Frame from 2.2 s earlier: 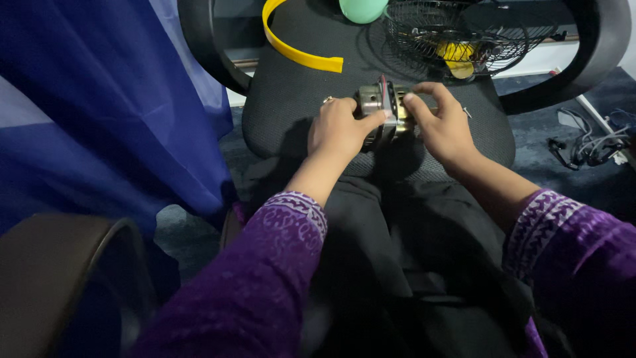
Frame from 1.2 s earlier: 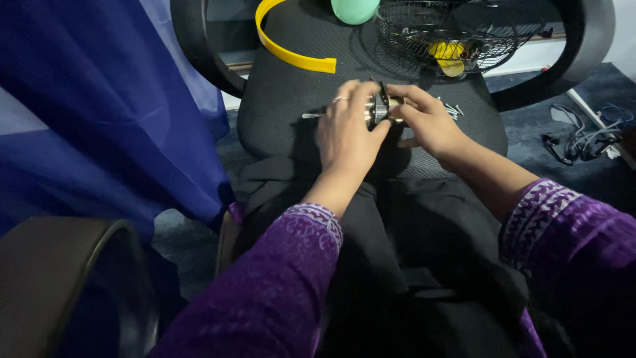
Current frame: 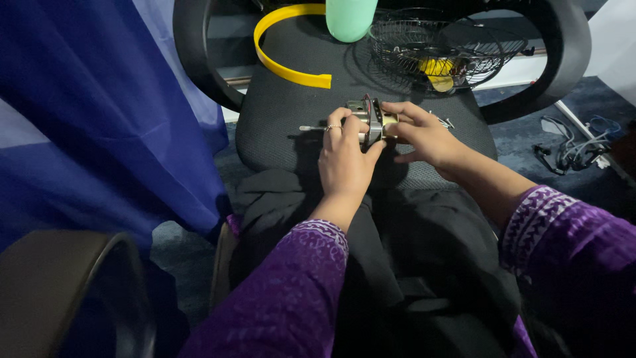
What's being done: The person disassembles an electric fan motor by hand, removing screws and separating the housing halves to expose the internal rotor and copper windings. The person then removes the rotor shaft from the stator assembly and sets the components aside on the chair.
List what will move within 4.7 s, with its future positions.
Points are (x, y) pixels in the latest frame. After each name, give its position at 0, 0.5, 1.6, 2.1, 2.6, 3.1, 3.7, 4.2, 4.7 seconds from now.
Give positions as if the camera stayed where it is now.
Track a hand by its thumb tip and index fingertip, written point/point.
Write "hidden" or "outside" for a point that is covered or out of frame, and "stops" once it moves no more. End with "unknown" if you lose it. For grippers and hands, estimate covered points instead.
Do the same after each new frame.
right hand: (392, 129)/(382, 107) (391, 131)/(383, 107) (393, 125)/(392, 111) (390, 131)/(390, 123) (390, 131)/(391, 122) (390, 130)/(391, 120) (388, 132)/(389, 117) (389, 127)/(392, 120) (389, 122)/(389, 105)

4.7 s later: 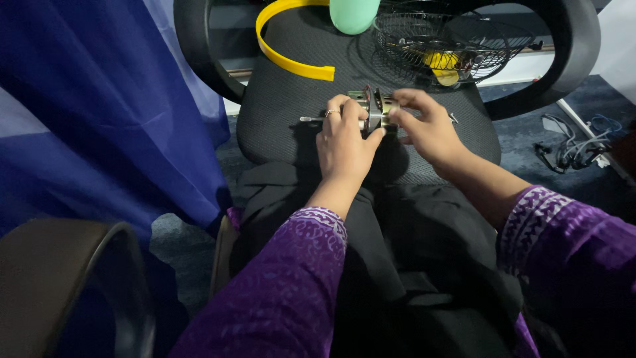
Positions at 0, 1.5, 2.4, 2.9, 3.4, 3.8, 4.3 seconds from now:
silver screw: hidden (387, 119) (388, 120) (389, 120) (426, 133) (438, 123) (441, 118)
right hand: (394, 116)/(394, 99) (393, 121)/(397, 118) (393, 125)/(397, 123) (394, 121)/(395, 125) (425, 137)/(431, 134) (440, 128)/(446, 123) (438, 123)/(447, 115)

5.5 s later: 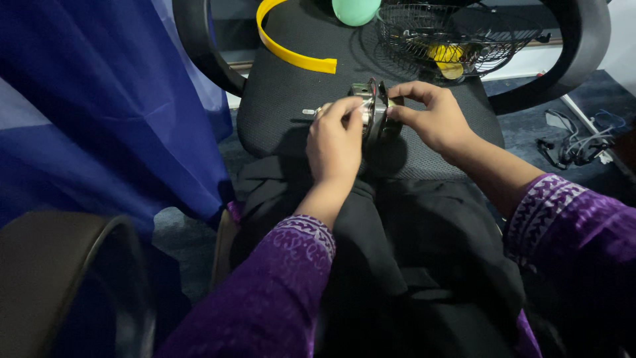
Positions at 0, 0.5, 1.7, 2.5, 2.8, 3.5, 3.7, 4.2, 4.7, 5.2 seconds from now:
brass rear motor housing half: (395, 110) (403, 112) (398, 108) (397, 107) (399, 107) (397, 107) (398, 111) (397, 103) (399, 116) (399, 123)
metal front motor housing half: (362, 103) hidden (359, 86) (360, 85) (359, 84) (360, 86) (366, 109) (362, 102) (367, 122) (370, 125)
copper-wound stator with rotor shaft: (379, 110) (388, 105) (377, 85) (377, 82) (378, 84) (380, 100) (382, 108) (380, 104) (383, 118) (384, 122)
silver screw: hidden (406, 99) (454, 117) (463, 115) (460, 114) (456, 112) hidden hidden hidden hidden
left hand: (361, 109)/(358, 101) (402, 103)/(401, 85) (393, 111)/(397, 96) (393, 111)/(397, 96) (394, 111)/(398, 98) (392, 126)/(395, 81) (369, 142)/(359, 82) (365, 132)/(346, 103) (347, 101)/(340, 120) (393, 161)/(367, 90)
right hand: (393, 113)/(390, 97) (420, 94)/(404, 97) (454, 121)/(462, 123) (467, 117)/(468, 119) (464, 115)/(468, 115) (455, 115)/(458, 107) (422, 124)/(422, 106) (401, 122)/(399, 100) (418, 97)/(407, 96) (401, 100)/(386, 101)

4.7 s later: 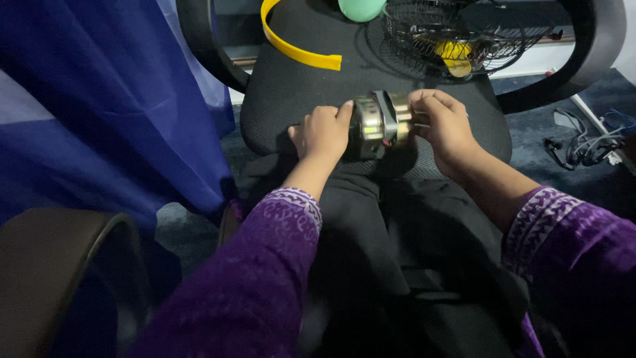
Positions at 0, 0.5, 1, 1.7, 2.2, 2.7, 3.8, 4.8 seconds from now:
brass rear motor housing half: (402, 117) (402, 124) (415, 124) (432, 113) (419, 112) (362, 80) stops
metal front motor housing half: (370, 123) (372, 126) (360, 120) (355, 121) (355, 123) (355, 124) (364, 121) (363, 121)
left hand: (350, 101)/(343, 121) (395, 163)/(370, 91) (383, 150)/(358, 95) (381, 152)/(350, 95) (380, 153)/(349, 97) (380, 154)/(349, 97) (374, 160)/(360, 93) (372, 162)/(360, 94)
right hand: (421, 99)/(411, 98) (405, 102)/(390, 102) (425, 104)/(396, 111) (472, 92)/(426, 102) (437, 102)/(432, 107) (402, 90)/(387, 101) (399, 115)/(393, 107) (392, 150)/(386, 104)

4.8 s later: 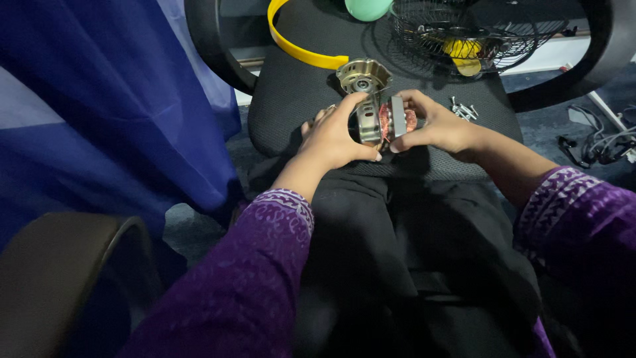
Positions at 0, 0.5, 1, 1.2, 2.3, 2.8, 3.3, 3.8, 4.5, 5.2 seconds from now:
brass rear motor housing half: (364, 78) (364, 78) (364, 78) (364, 78) (364, 78) (364, 78) (364, 78) (367, 77) (359, 60) (350, 65)
metal front motor housing half: (367, 120) (352, 98) (304, 78) (294, 99) (317, 95) (312, 77) (308, 73) (303, 73) stops
copper-wound stator with rotor shaft: (396, 119) (411, 114) (416, 114) (415, 117) (415, 117) (416, 116) (415, 114) stops
left hand: (376, 162)/(364, 93) (368, 137)/(350, 70) (336, 102)/(280, 57) (326, 117)/(273, 70) (341, 143)/(322, 109) (343, 119)/(316, 78) (351, 128)/(330, 96) (370, 114)/(371, 95) (387, 88)/(370, 79) (370, 117)/(349, 97)
right hand: (397, 150)/(391, 103) (415, 135)/(412, 96) (416, 127)/(420, 95) (414, 126)/(419, 93) (413, 132)/(420, 96) (414, 129)/(420, 94) (414, 130)/(419, 97) (414, 133)/(420, 96) (415, 130)/(420, 94) (423, 111)/(423, 89)

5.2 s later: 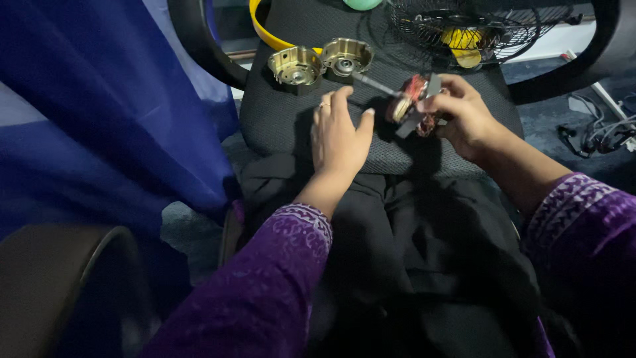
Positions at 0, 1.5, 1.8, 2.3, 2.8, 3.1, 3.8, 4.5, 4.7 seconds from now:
copper-wound stator with rotor shaft: (417, 104) (384, 106) (384, 108) (406, 117) (404, 116) (396, 108) (386, 85) (376, 100) (374, 107)
left hand: (370, 113)/(348, 92) (378, 113)/(357, 72) (386, 144)/(351, 101) (395, 150)/(370, 119) (387, 153)/(374, 108) (388, 131)/(368, 84) (394, 110)/(361, 65) (387, 116)/(345, 79) (361, 85)/(342, 97)
right hand: (426, 105)/(426, 82) (403, 85)/(397, 66) (401, 87)/(404, 88) (443, 118)/(445, 117) (436, 111)/(432, 133) (424, 111)/(423, 133) (405, 112)/(401, 128) (393, 117)/(389, 128) (398, 126)/(389, 137)

